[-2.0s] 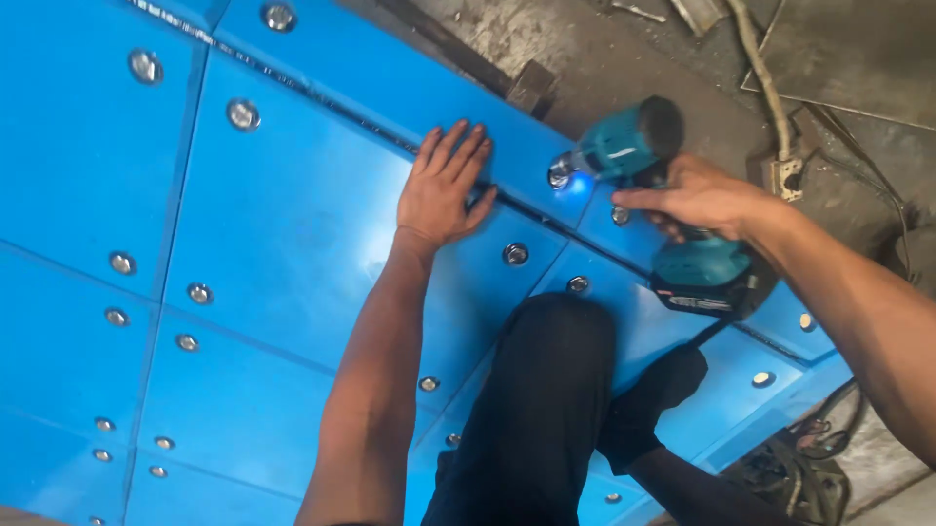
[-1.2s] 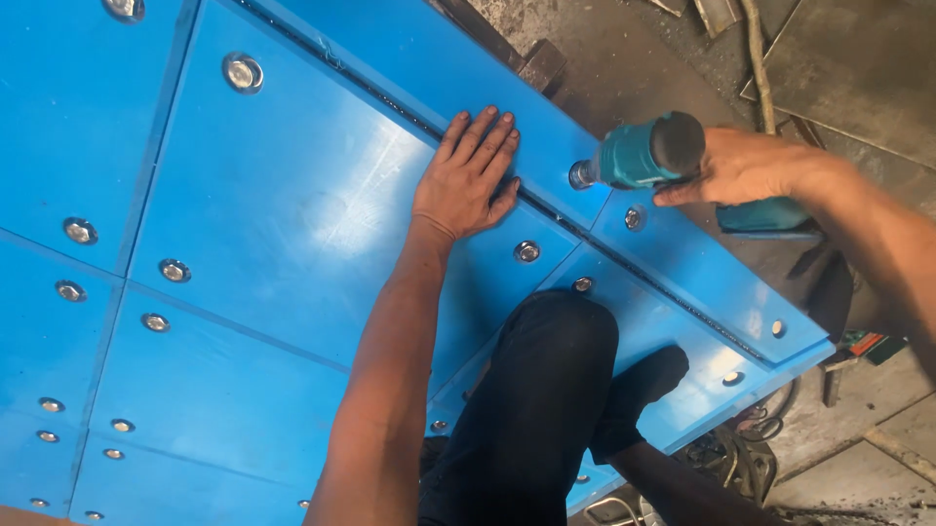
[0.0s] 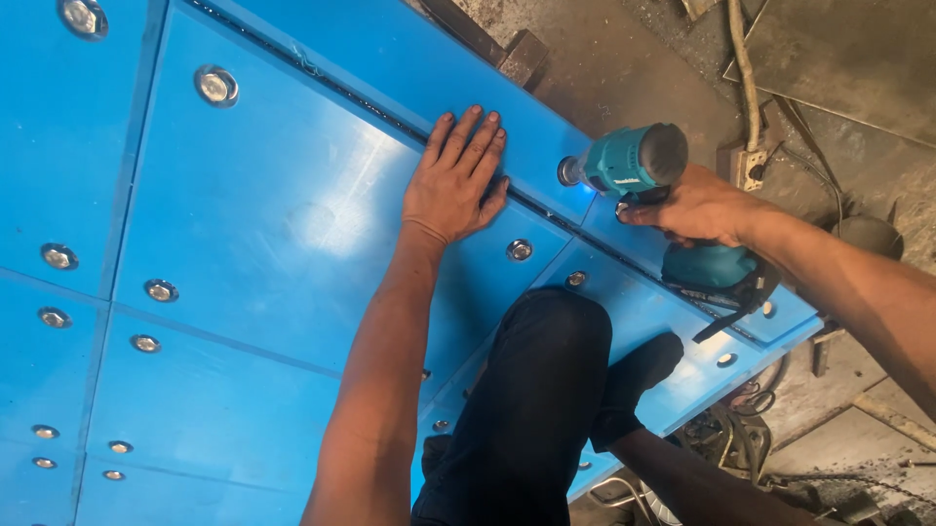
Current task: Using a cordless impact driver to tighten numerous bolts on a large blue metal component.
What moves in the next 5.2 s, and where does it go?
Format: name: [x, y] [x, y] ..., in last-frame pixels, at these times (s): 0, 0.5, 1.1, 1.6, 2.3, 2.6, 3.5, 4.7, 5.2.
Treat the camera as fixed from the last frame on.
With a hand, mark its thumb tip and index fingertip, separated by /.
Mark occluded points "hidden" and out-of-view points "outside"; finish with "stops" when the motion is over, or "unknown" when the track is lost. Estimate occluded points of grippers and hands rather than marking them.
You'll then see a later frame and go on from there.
teal cordless impact driver: [658, 184] [657, 182] [657, 182] [659, 181] outside outside outside stops
right hand: [621, 220]/[627, 213] [620, 220]/[625, 213] [616, 220]/[634, 216] [621, 218]/[634, 214] outside outside outside outside outside

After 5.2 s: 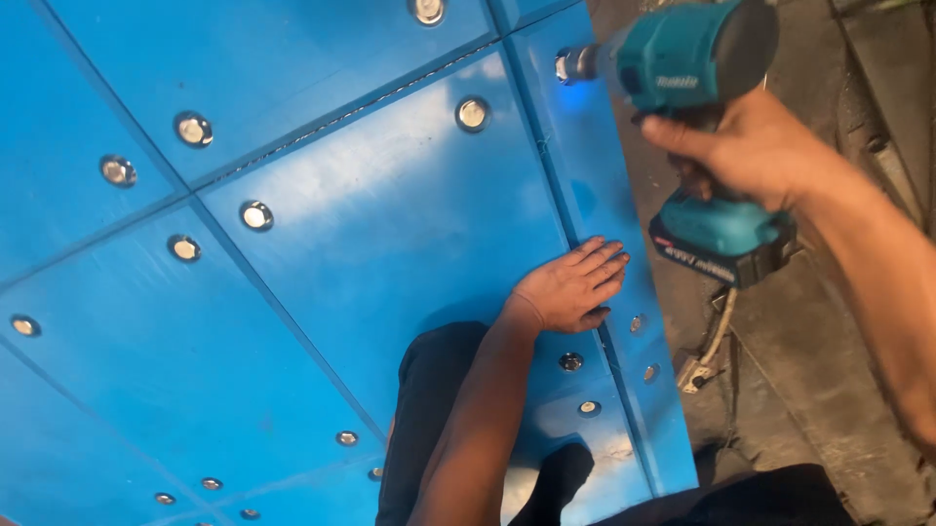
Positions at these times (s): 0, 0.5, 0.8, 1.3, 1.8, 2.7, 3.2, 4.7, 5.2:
teal cordless impact driver: [698, 105] [557, 116] [546, 120] [558, 110] [565, 103] [591, 108] [620, 179] [649, 423] [632, 401]
left hand: [604, 315]/[613, 274] [609, 316]/[615, 270] [608, 317]/[614, 269] [611, 311]/[614, 276] [255, 231]/[204, 201] [259, 232]/[217, 197] [254, 235]/[213, 201] unknown
right hand: [640, 138]/[659, 151] [526, 162]/[572, 167] [543, 161]/[579, 133] [555, 152]/[586, 122] [558, 149]/[589, 118] [615, 141]/[636, 112] [583, 223]/[599, 190] [643, 447]/[649, 424] [609, 426]/[627, 417]

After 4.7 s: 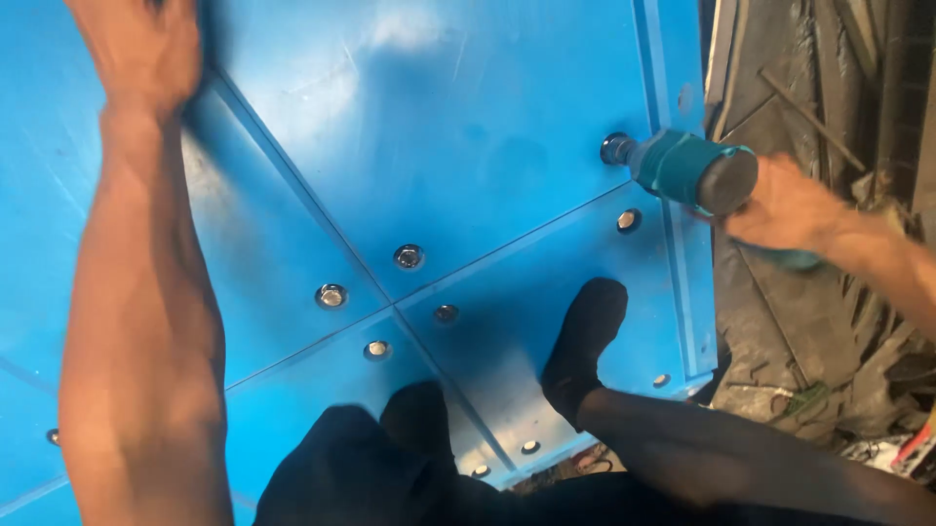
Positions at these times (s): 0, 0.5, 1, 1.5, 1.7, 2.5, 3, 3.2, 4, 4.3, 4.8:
teal cordless impact driver: [714, 187] [693, 165] [702, 160] [705, 155] [710, 153] [707, 156] [707, 162] [705, 203] [468, 275] [477, 259] [469, 264]
right hand: [709, 217]/[711, 191] [664, 207]/[681, 196] [678, 196]/[687, 175] [681, 189]/[689, 158] [685, 188]/[692, 166] [685, 187]/[695, 164] [694, 209]/[709, 179] [673, 256]/[689, 212] [453, 310]/[470, 279] [480, 287]/[496, 262] [495, 285]/[462, 232]

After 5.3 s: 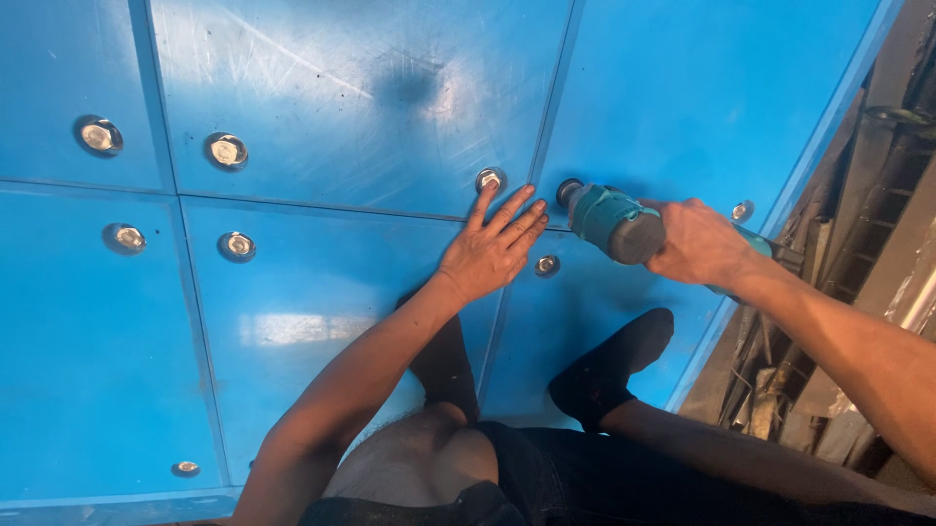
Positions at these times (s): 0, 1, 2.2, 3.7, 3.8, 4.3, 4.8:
teal cordless impact driver: [633, 234] [638, 227] outside outside outside outside outside
left hand: [529, 257]/[543, 223] [531, 254]/[545, 217] [553, 255]/[573, 205] [347, 169]/[311, 133] stops
right hand: [659, 255]/[635, 200] [661, 254]/[642, 201] outside outside outside outside outside

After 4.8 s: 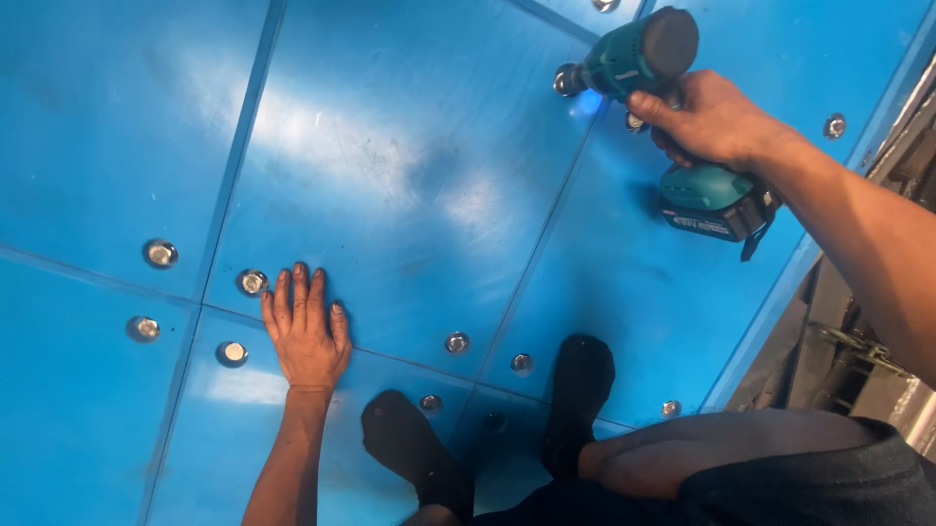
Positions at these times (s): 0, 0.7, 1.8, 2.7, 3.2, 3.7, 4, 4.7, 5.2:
teal cordless impact driver: [665, 88] [649, 81] [651, 77] [682, 122] [523, 374] [501, 366] [497, 372] stops
right hand: [633, 103]/[652, 128] [619, 115]/[643, 112] [628, 116]/[668, 100] [679, 176]/[703, 163] [543, 395]/[531, 359] [511, 385]/[514, 344] [505, 387]/[512, 344] stops

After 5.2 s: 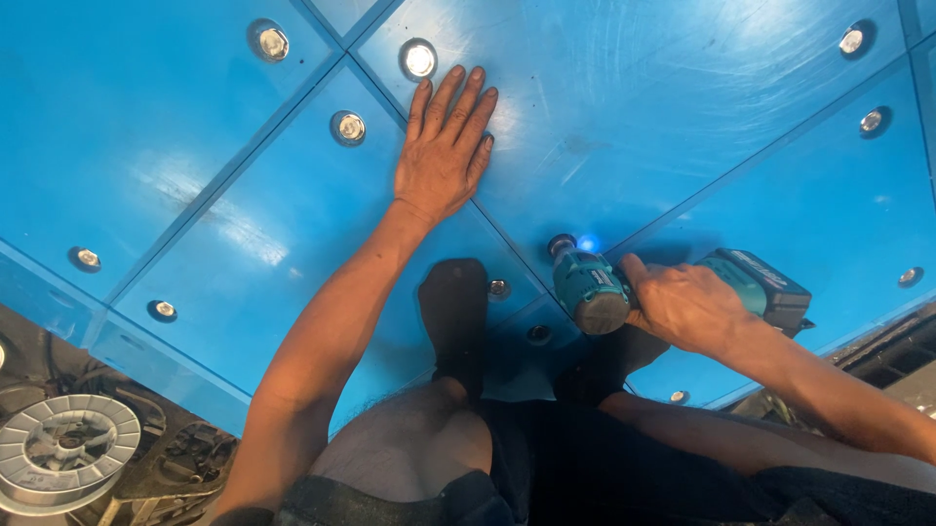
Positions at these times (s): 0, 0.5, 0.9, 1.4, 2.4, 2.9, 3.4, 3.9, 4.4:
teal cordless impact driver: [607, 294] [618, 286] [614, 165] [461, 68] [470, 53] [478, 47] [475, 46] outside outside
left hand: [490, 138]/[495, 92] [457, 135]/[459, 92] [395, 119]/[367, 63] [391, 112]/[366, 56] [396, 118]/[368, 71] [405, 118]/[382, 61] [404, 117]/[387, 60] [395, 124]/[388, 72] [406, 100]/[396, 61]
right hand: [615, 310]/[641, 275] [629, 316]/[638, 279] [567, 204]/[606, 199] [446, 109]/[503, 88] [475, 87]/[497, 29] [481, 81]/[501, 27] [478, 89]/[508, 29] outside outside

